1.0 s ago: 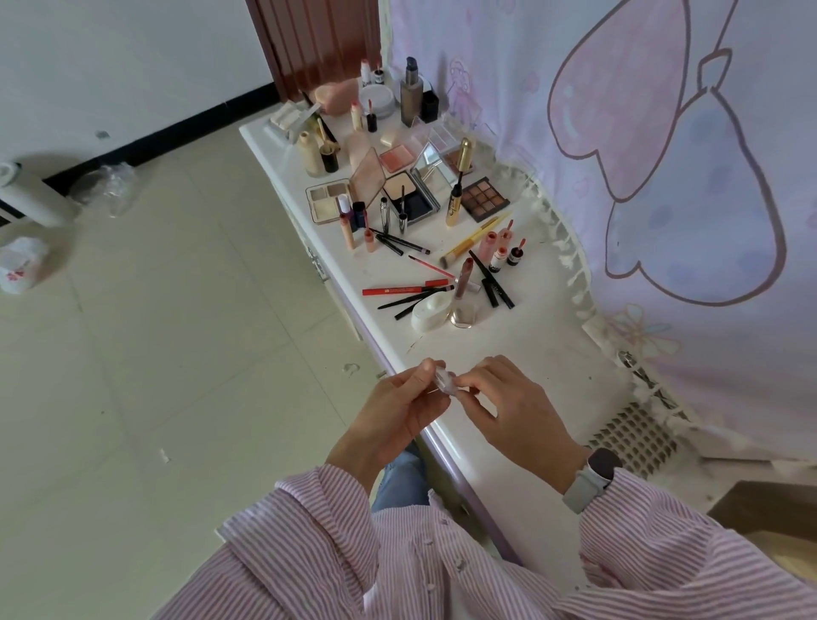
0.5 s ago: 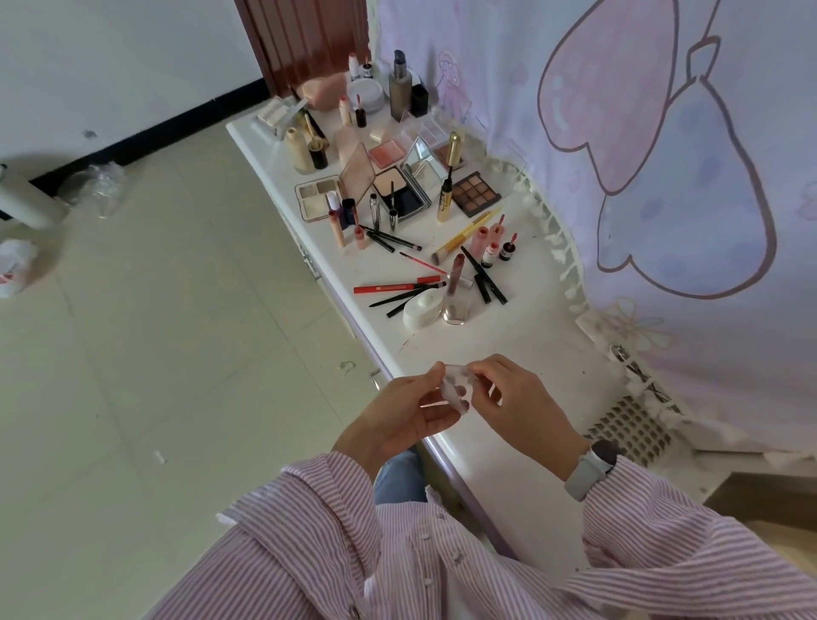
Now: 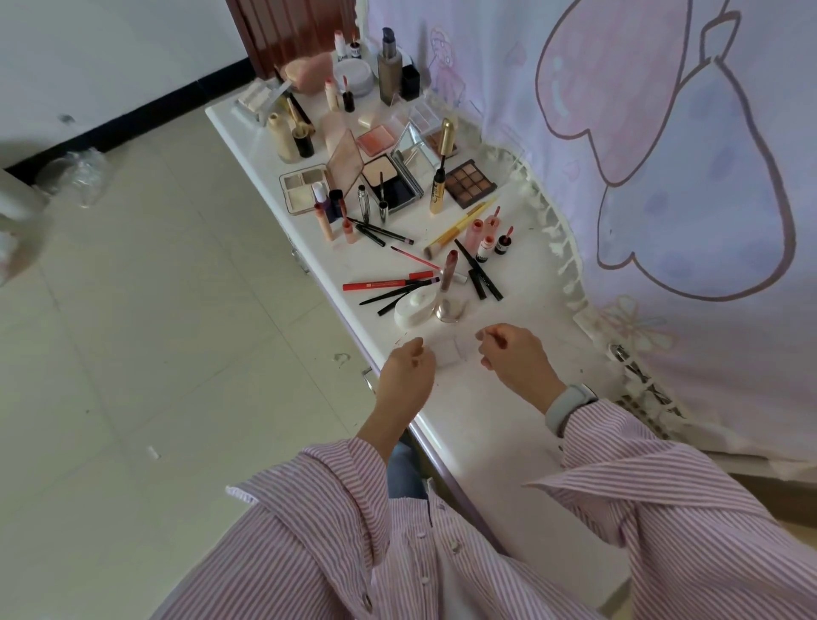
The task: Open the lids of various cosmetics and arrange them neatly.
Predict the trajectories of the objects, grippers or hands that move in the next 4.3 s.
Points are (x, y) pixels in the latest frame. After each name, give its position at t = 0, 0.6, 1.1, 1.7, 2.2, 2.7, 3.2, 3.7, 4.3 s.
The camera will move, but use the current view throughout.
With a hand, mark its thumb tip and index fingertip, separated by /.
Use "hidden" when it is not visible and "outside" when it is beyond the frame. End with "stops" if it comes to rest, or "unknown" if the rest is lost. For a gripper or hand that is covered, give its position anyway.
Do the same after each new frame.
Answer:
clear false eyelash box: (626, 443) (626, 443) (565, 465) (537, 464) (509, 457) (501, 462) (490, 445) (505, 423) (512, 429)
left hand: (429, 348)/(440, 348) (452, 425)/(435, 370) (468, 438)/(479, 399) (492, 404)/(480, 386) (502, 380)/(473, 344) (505, 397)/(468, 351) (481, 387)/(469, 355) (474, 380)/(466, 374) (495, 432)/(453, 377)
right hand: (487, 332)/(475, 336) (538, 407)/(529, 395) (522, 487)/(525, 475) (516, 449)/(521, 412) (493, 433)/(487, 410) (488, 438)/(466, 406) (505, 428)/(486, 396) (587, 381)/(582, 338) (576, 390)/(580, 333)

